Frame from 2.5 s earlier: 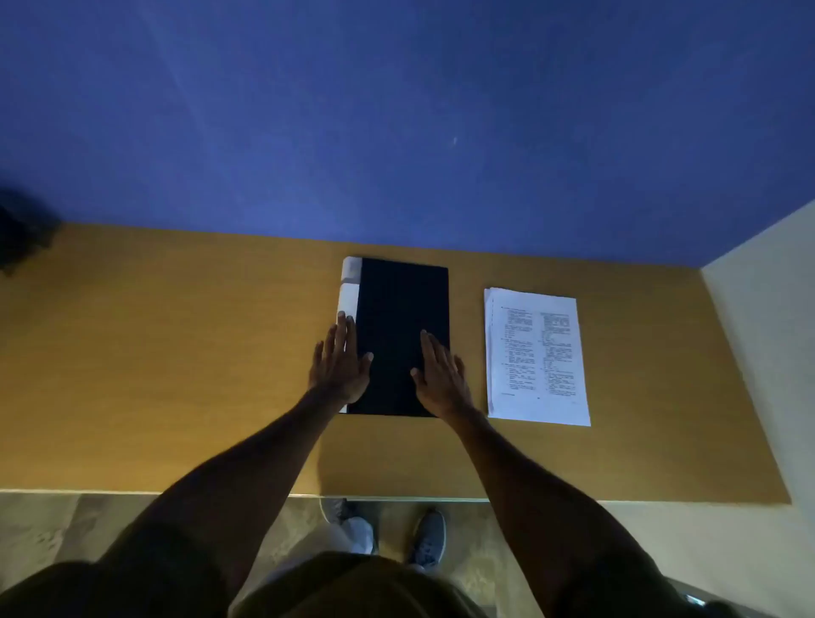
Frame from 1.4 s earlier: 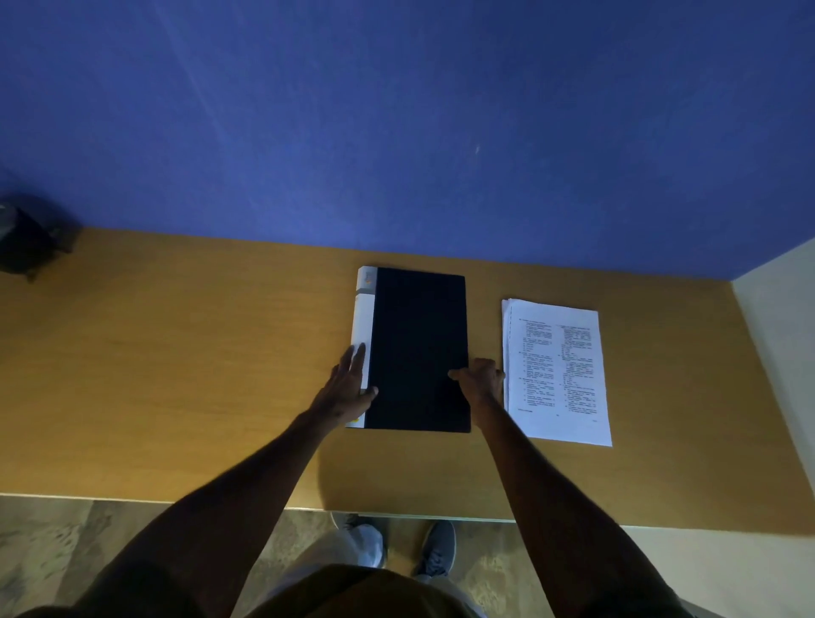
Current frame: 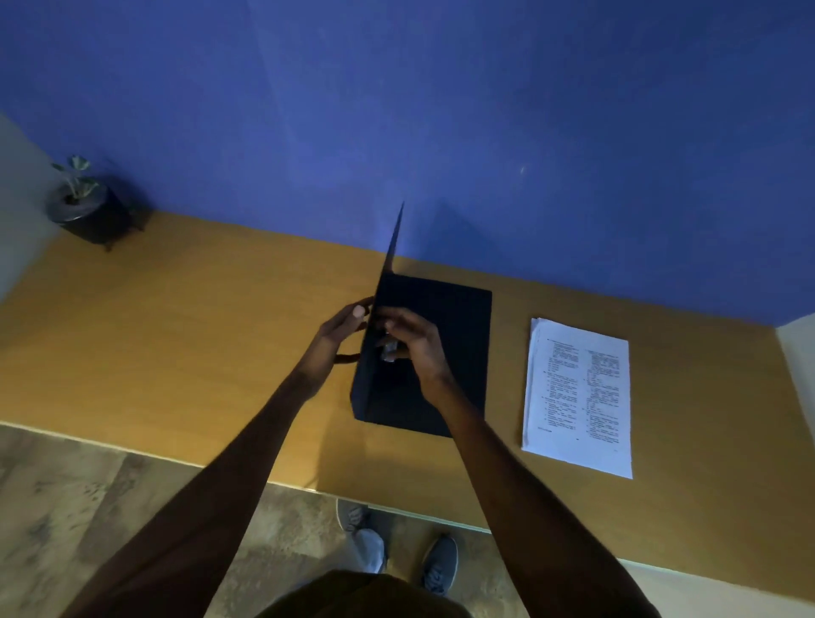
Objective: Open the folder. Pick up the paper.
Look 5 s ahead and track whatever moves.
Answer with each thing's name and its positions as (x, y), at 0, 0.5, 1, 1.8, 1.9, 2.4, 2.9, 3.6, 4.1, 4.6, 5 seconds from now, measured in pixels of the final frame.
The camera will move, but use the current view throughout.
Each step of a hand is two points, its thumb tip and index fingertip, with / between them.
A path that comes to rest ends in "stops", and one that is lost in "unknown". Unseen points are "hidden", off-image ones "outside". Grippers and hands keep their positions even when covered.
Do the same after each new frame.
black folder with white spine: (420, 350) (362, 340) (371, 346) stops
left hand: (363, 307)/(377, 298) (252, 321)/(257, 313) (280, 347)/(265, 327) (372, 345)/(369, 314) (381, 346)/(377, 314) (387, 352)/(375, 319) (387, 346)/(375, 316) (382, 318)/(388, 319) (392, 300)/(394, 299) (384, 323)/(396, 293) (428, 322)/(429, 294)
right hand: (390, 325)/(379, 315) (317, 375)/(318, 335) (316, 390)/(316, 346) (418, 357)/(430, 326) (425, 357)/(440, 327) (432, 364)/(448, 332) (431, 365)/(447, 334) (430, 365)/(446, 334) (430, 365)/(446, 334) (431, 366)/(447, 335) (472, 363)/(489, 339)

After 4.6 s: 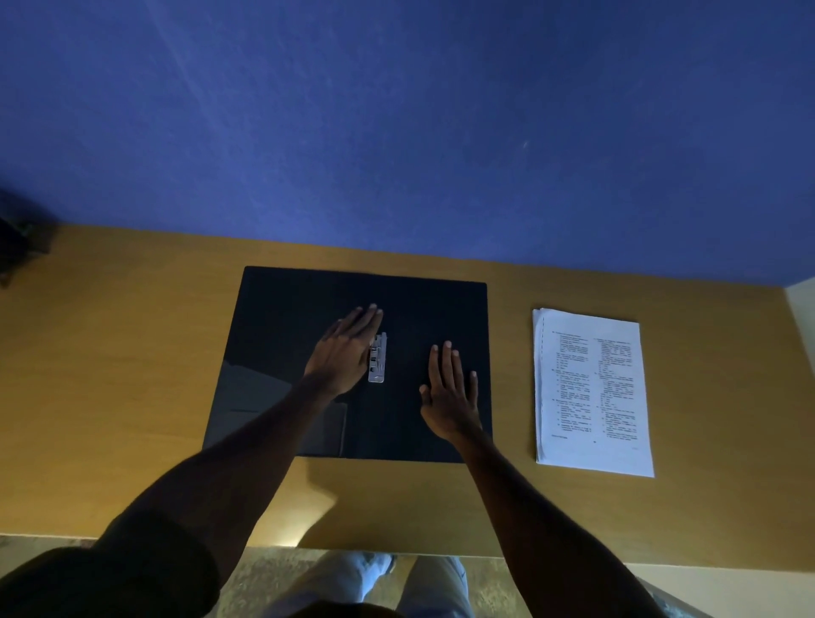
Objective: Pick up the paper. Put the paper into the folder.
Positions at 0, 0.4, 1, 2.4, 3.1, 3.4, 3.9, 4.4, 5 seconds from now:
stack of printed white paper: (591, 390) (591, 390) (591, 390) (592, 400) (645, 333) (625, 352) (623, 347) (617, 357) (654, 377)
left hand: (366, 343)/(376, 304) (419, 340)/(416, 303) (565, 397)/(550, 367) (575, 408)/(552, 384) (612, 342)/(609, 327) (592, 370)/(590, 343) (594, 372)/(587, 351) (578, 367)/(534, 329) (609, 360)/(603, 348)
right hand: (426, 385)/(440, 345) (475, 380)/(490, 347) (636, 407)/(656, 375) (652, 416)/(636, 400) (698, 367)/(692, 345) (672, 403)/(663, 374) (671, 393)/(660, 376) (704, 378)/(689, 360) (746, 377)/(739, 376)

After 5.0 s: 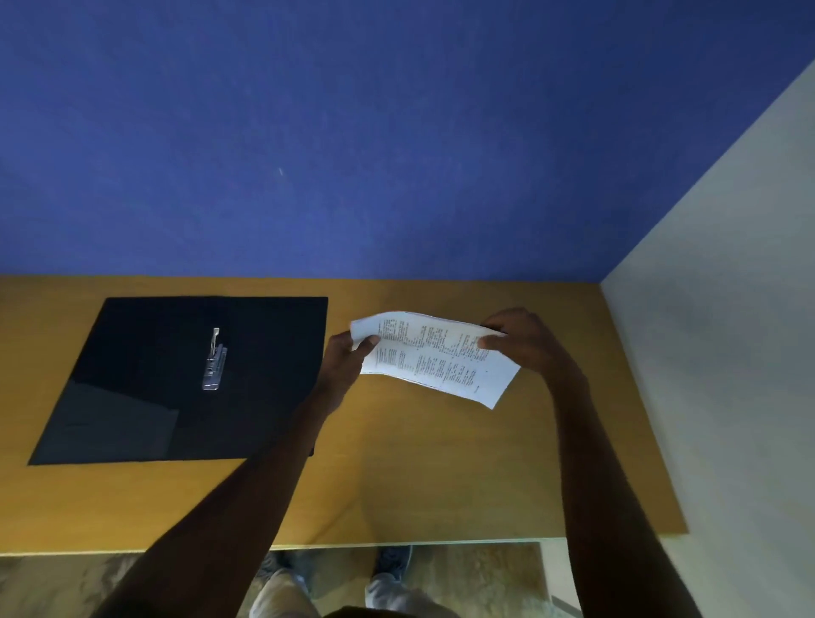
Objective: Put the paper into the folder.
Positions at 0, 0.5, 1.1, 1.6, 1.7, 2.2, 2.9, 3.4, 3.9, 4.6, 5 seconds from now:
stack of printed white paper: (433, 356) (427, 339) (425, 343) (408, 337) (405, 340) (354, 348) (269, 365) (254, 366) stops
left hand: (375, 339)/(380, 333) (366, 337)/(369, 332) (365, 348)/(368, 345) (348, 327)/(354, 327) (346, 326)/(353, 327) (293, 319)/(279, 298) (215, 385)/(214, 378) (197, 387)/(203, 377) (194, 391)/(205, 380) (192, 399)/(204, 380) (185, 404)/(203, 382)
right hand: (482, 342)/(477, 342) (486, 357)/(485, 351) (478, 374)/(478, 366) (457, 300)/(459, 292) (438, 306)/(437, 297) (380, 315)/(378, 316) (297, 359)/(302, 357) (283, 360)/(288, 361) (282, 361)/(287, 364) (296, 370)/(303, 358) (296, 369)/(305, 357)

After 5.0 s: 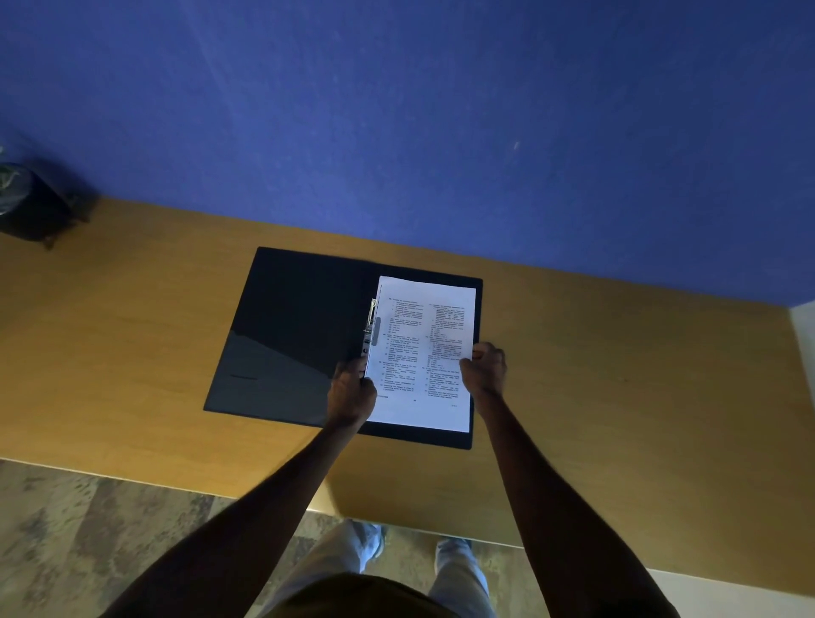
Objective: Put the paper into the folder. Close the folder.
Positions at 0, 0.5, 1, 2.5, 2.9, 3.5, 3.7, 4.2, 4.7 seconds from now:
left hand: (360, 382)/(370, 359) (354, 387)/(356, 358) (380, 418)/(381, 419) (381, 412)/(386, 412) (369, 414)/(377, 418) (364, 343)/(368, 337) (354, 324)/(350, 304) (358, 311)/(377, 294) (367, 310)/(373, 308)
right hand: (471, 364)/(474, 349) (472, 358)/(473, 359) (456, 318)/(446, 291) (437, 300)/(427, 276) (438, 320)/(428, 300) (416, 372)/(419, 332) stops

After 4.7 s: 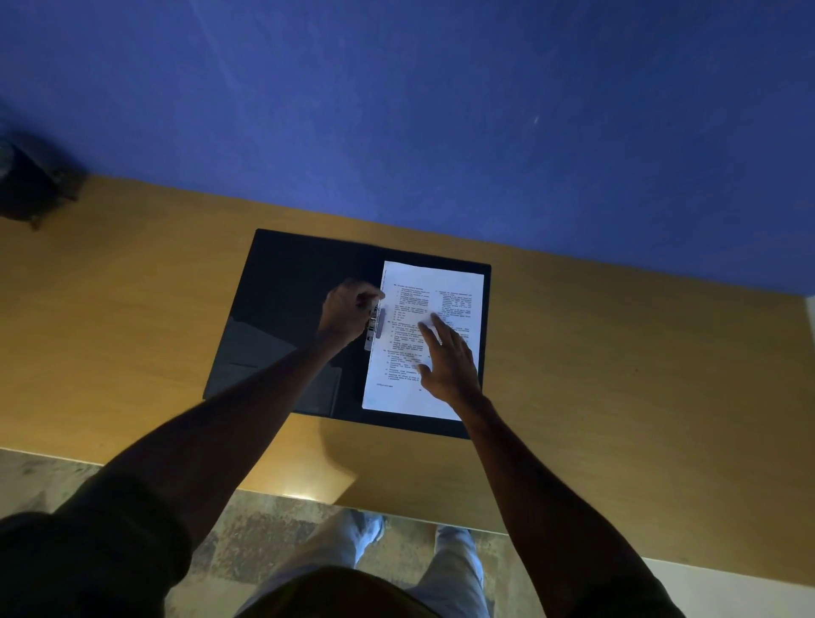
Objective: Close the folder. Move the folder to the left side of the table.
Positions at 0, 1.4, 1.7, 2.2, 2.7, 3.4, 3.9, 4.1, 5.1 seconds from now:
black folder with white spine: (355, 330) (355, 330) (355, 330) (355, 330) (355, 330) (353, 332) (349, 333) (373, 342) (433, 343)
left hand: (372, 296)/(379, 294) (377, 341)/(344, 302) (371, 343)/(343, 302) (280, 345)/(241, 315) (233, 360)/(205, 351) (215, 339)/(211, 343) (213, 300)/(232, 322) (255, 286)/(280, 309) (417, 381)/(414, 339)
right hand: (419, 364)/(426, 319) (419, 365)/(426, 320) (418, 365)/(425, 321) (375, 347)/(371, 308) (298, 360)/(290, 324) (297, 370)/(290, 325) (290, 353)/(295, 314) (321, 321)/(320, 311) (476, 380)/(493, 344)

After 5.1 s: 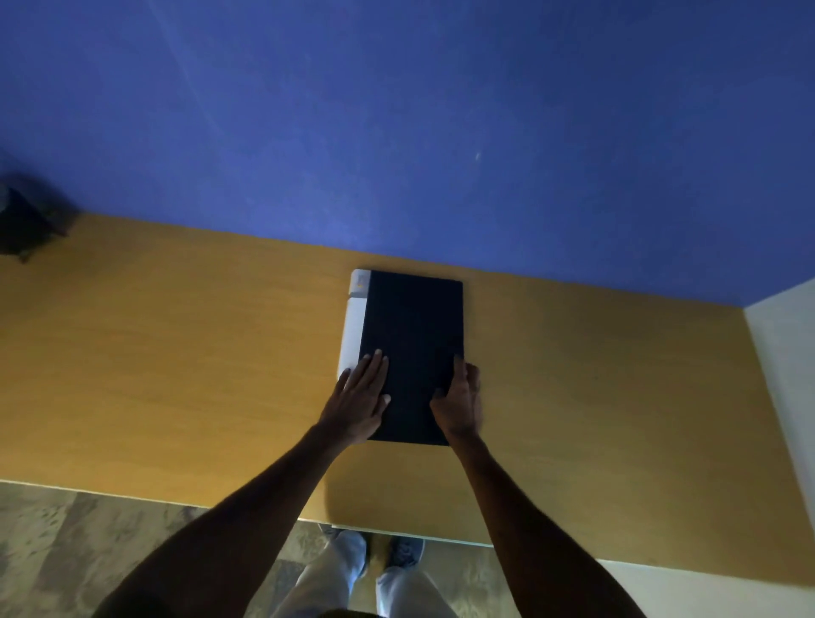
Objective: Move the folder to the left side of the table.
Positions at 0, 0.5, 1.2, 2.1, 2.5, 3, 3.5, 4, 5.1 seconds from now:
black folder with white spine: (402, 357) (402, 355) (406, 361) (311, 352) (210, 330) (158, 306) (160, 297) stops
left hand: (387, 393)/(384, 354) (362, 380)/(356, 343) (373, 376)/(350, 359) (253, 354)/(247, 347) (155, 329)/(156, 319) (106, 301)/(106, 293) (113, 292)/(108, 278) (119, 292)/(108, 275) (163, 294)/(153, 259)
right hand: (442, 389)/(458, 356) (422, 390)/(437, 354) (419, 399)/(434, 359) (383, 351)/(384, 359) (275, 329)/(289, 320) (219, 309)/(234, 302) (220, 302)/(235, 296) (213, 299)/(234, 289) (210, 307)/(220, 275)

